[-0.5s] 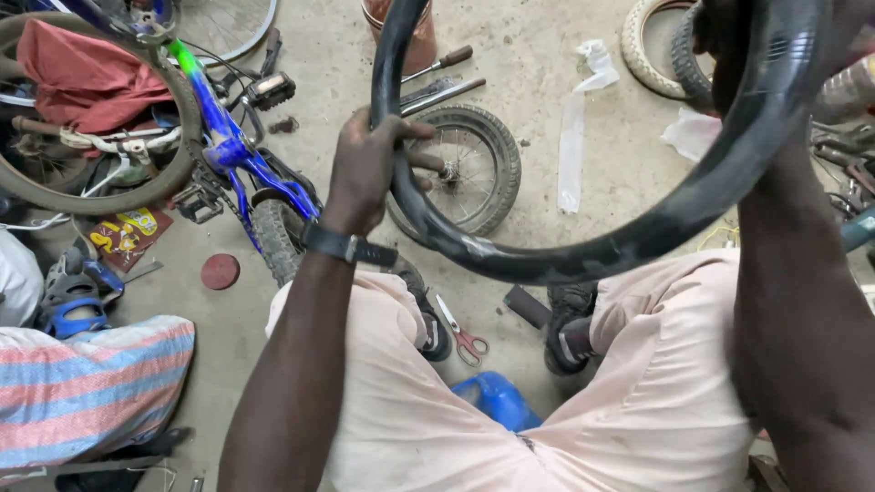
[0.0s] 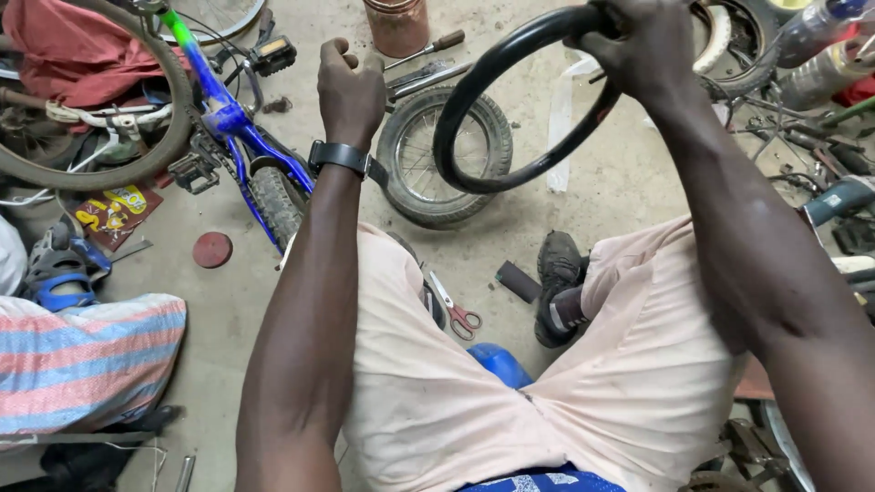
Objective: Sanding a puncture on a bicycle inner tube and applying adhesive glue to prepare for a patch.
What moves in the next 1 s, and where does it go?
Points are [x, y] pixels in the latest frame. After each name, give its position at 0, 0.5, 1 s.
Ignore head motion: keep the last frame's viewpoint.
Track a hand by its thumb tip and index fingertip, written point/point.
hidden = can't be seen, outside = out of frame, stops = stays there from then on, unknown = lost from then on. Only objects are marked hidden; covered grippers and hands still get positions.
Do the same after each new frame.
black bicycle inner tube: [530, 101] [481, 74] outside
left hand: [371, 58]/[344, 43] [419, 67]/[396, 34] [410, 7]/outside
right hand: [573, 31]/[583, 19] [531, 26]/[536, 20] outside

